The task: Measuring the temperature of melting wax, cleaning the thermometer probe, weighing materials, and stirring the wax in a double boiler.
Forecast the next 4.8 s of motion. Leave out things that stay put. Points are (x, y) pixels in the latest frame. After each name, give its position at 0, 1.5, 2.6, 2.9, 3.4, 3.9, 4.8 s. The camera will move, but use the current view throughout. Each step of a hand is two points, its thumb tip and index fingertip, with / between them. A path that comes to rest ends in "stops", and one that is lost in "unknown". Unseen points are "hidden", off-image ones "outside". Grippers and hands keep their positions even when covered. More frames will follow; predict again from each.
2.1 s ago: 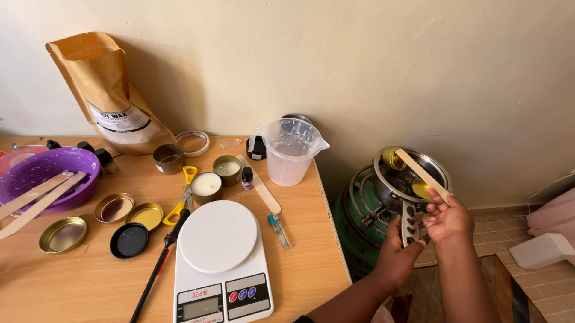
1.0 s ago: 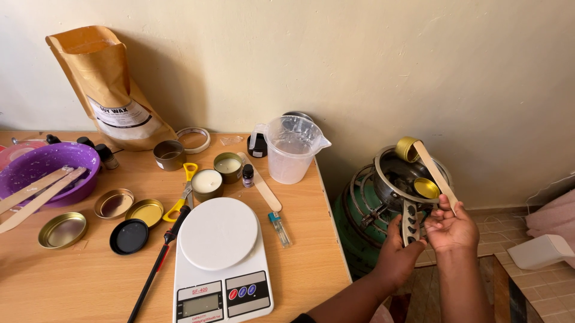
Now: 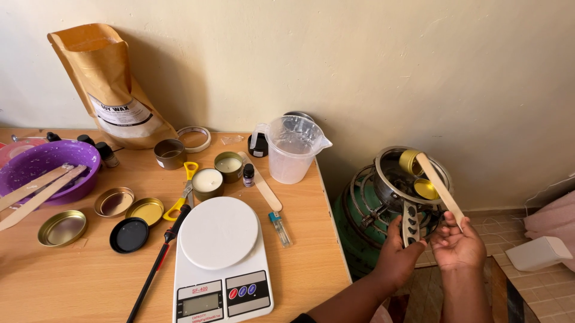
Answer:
small gold candle tin: (411, 162) (399, 173) (400, 170) (404, 165) (410, 162) (418, 169) (418, 169)
clean wide wooden sticks: (441, 190) (441, 190) (428, 184) (427, 191) (435, 185) (447, 203) (279, 219)
left hand: (422, 238)/(398, 215) (424, 239)/(398, 215) (422, 240)/(399, 216) (423, 240)/(399, 215) (424, 239)/(399, 216) (411, 236)/(400, 221) (178, 212)/(178, 208)
right hand: (463, 219)/(458, 216) (461, 205)/(449, 202) (437, 195)/(434, 184) (439, 202)/(434, 194) (459, 198)/(451, 193) (492, 225)/(474, 222) (304, 271)/(299, 256)

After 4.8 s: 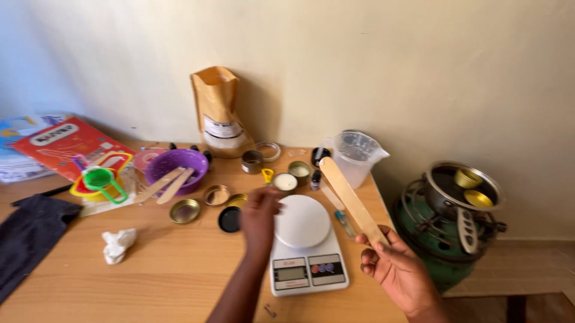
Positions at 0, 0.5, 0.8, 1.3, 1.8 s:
clean wide wooden sticks: (354, 205) (327, 212) (341, 224) (376, 238) (438, 261)
purple plastic bowl: (176, 170) (176, 170) (172, 166) (205, 149) (386, 234)
waxy wooden stick: (175, 186) (175, 186) (175, 186) (187, 170) (362, 235)
waxy wooden stick: (159, 185) (159, 185) (159, 185) (176, 166) (355, 225)
left hand: (275, 197)/(276, 193) (193, 181)/(199, 189) (186, 172)/(178, 183) (203, 173)/(205, 171) (363, 239)/(365, 237)
right hand: (377, 245)/(371, 235) (348, 248)/(340, 234) (361, 259)/(353, 245) (388, 284)/(379, 252) (453, 306)/(448, 278)

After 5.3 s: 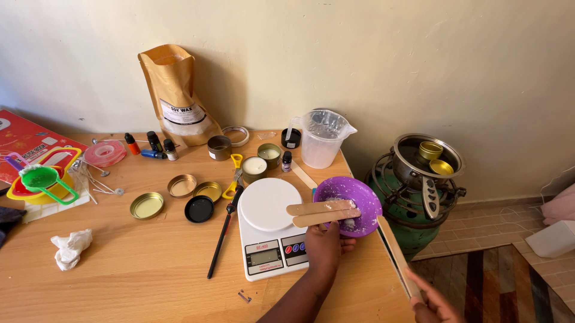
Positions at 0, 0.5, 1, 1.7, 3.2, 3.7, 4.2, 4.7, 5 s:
clean wide wooden sticks: (399, 259) (369, 263) (401, 257) (380, 249) (365, 230) (359, 234) (368, 230) (369, 232) (366, 235)
waxy wooden stick: (327, 216) (329, 219) (329, 218) (346, 241) (341, 218) (335, 214) (342, 218) (343, 219) (342, 214)
left hand: (334, 220)/(330, 228) (341, 221)/(347, 224) (313, 234)/(295, 221) (329, 249)/(325, 261) (323, 249)/(321, 232) (320, 246)/(317, 227) (324, 248)/(326, 244) (325, 251)/(328, 246) (323, 247)/(326, 239)
right hand: (415, 298)/(407, 274) (379, 288)/(377, 265) (407, 289)/(392, 278) (375, 267)/(361, 255) (375, 255)/(370, 236) (373, 264)/(367, 243) (380, 254)/(374, 235) (380, 257)/(375, 239) (379, 262)/(375, 242)

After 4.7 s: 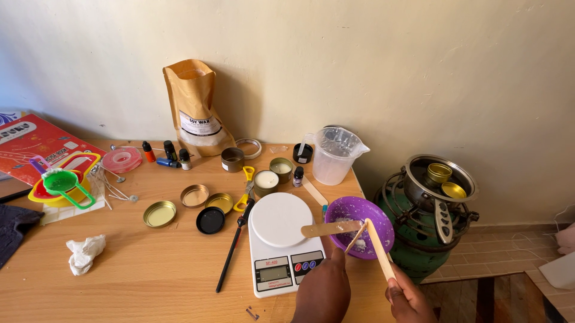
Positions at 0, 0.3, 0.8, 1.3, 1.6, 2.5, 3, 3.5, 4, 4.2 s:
clean wide wooden sticks: (381, 253) (378, 255) (382, 253) (383, 254) (382, 255) (389, 247) (369, 243) (368, 239) (367, 246) (375, 236)
waxy wooden stick: (356, 239) (354, 233) (357, 238) (360, 238) (359, 239) (347, 245) (356, 256) (355, 254) (353, 249) (359, 253)
left hand: (336, 271)/(339, 266) (335, 266)/(337, 258) (337, 272)/(339, 262) (340, 273)/(342, 257) (339, 272)/(343, 264) (344, 256)/(356, 259) (350, 265)/(356, 280) (348, 266)/(354, 280) (348, 264)/(352, 277) (351, 267)/(355, 283)
right hand: (392, 280)/(387, 260) (391, 284)/(386, 263) (394, 281)/(388, 260) (395, 283)/(391, 263) (393, 282)/(388, 262) (397, 280)/(392, 256) (392, 281)/(377, 246) (393, 278)/(378, 246) (389, 284)/(373, 251) (399, 274)/(388, 243)

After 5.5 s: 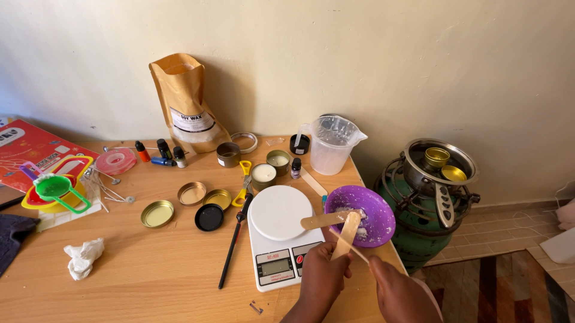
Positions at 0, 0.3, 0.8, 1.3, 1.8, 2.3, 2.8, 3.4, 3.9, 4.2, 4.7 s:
clean wide wooden sticks: (351, 248) (356, 241) (352, 249) (363, 229) (355, 240) (360, 224) (353, 232) (360, 221) (362, 226) (355, 237) (358, 225)
right hand: (380, 276)/(375, 269) (382, 273)/(374, 262) (381, 275)/(373, 262) (387, 259)/(383, 255) (383, 266)/(377, 262) (385, 257)/(381, 252) (378, 260)/(374, 251) (386, 253)/(383, 249) (391, 251)/(382, 236) (382, 263)/(373, 249) (384, 254)/(380, 251)

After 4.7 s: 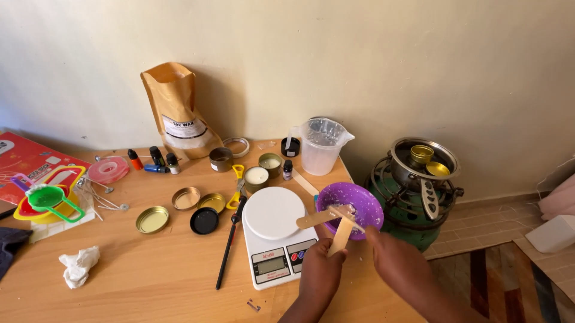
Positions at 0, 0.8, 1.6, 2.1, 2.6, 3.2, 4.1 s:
clean wide wooden sticks: (349, 221) (373, 216) (343, 233) (344, 229) (347, 219) (365, 208) (347, 220)
waxy wooden stick: (341, 237) (339, 226) (341, 219) (337, 230) (341, 230) (345, 228) (335, 240)
left hand: (345, 252)/(343, 258) (341, 242)/(342, 245) (340, 238)/(337, 253) (342, 246)/(340, 249) (343, 249)/(339, 255) (346, 245)/(335, 238) (332, 239)/(345, 253)
right hand: (375, 247)/(371, 244) (386, 237)/(397, 247) (365, 259)/(353, 237) (372, 250)/(365, 241) (370, 247)/(364, 241) (383, 230)/(380, 228) (373, 240)/(372, 242)

